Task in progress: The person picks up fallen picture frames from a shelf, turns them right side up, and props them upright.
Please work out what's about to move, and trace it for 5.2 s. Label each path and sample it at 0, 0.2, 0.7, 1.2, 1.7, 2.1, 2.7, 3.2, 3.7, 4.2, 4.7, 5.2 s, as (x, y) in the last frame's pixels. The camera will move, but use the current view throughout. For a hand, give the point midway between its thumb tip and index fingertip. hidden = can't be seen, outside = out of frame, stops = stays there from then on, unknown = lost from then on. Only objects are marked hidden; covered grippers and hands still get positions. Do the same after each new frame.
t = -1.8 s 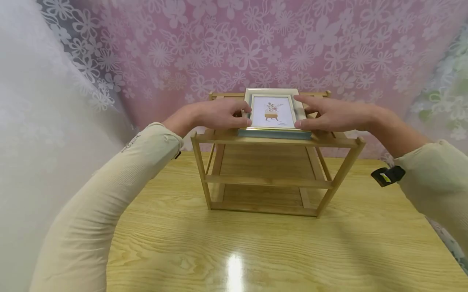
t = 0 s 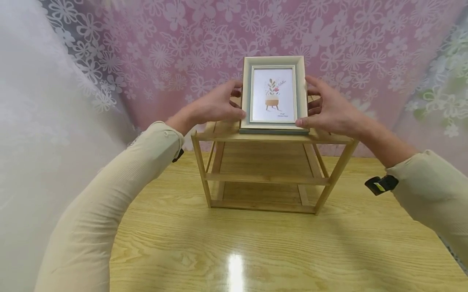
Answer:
cream and blue picture frame with plant print: (273, 94) (274, 93) (274, 89) (275, 85) (276, 83) (279, 80) (279, 77) stops
left hand: (251, 101) (251, 100) (249, 94) (247, 84) (249, 82) (250, 80) (250, 77) (251, 76) (250, 80) (251, 82) (255, 83) (259, 85)
right hand: (302, 99) (301, 100) (306, 88) (309, 82) (312, 76) (315, 71) (319, 65) (318, 66) (317, 65) (312, 61) (311, 59) (309, 59)

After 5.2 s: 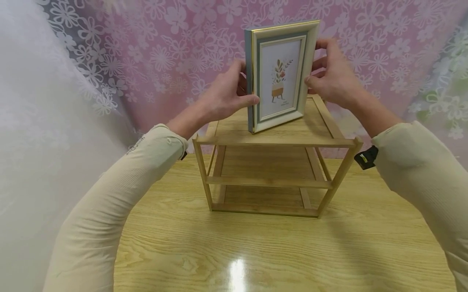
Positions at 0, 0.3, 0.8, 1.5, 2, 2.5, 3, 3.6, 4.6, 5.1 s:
left hand: (260, 87) (263, 87) (268, 89) (277, 87) (282, 91) (282, 91) (282, 92) (274, 96) stops
right hand: (311, 61) (310, 60) (310, 61) (310, 64) (307, 62) (324, 20) (285, 42) stops

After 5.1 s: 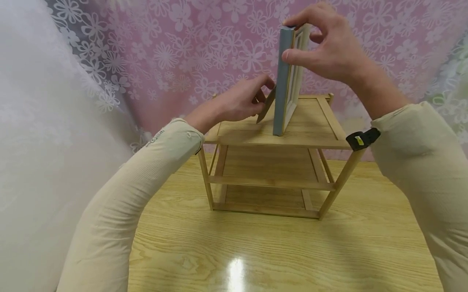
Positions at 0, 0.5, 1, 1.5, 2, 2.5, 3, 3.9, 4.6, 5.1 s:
right hand: (290, 40) (284, 42) (281, 49) (282, 51) (286, 51) (285, 51) (285, 50) (280, 47) stops

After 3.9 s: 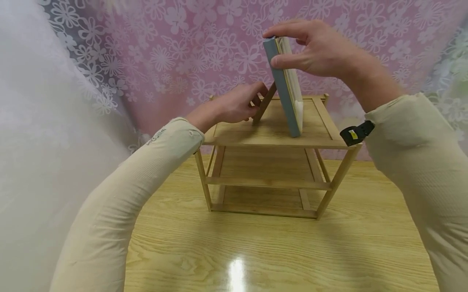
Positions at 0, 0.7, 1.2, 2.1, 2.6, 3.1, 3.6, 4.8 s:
left hand: (269, 103) (268, 100) (270, 100) (268, 98) (267, 97) (259, 92) (265, 69) (271, 76)
right hand: (273, 49) (270, 47) (271, 48) (274, 46) (271, 45) (272, 41) (300, 20) (312, 36)

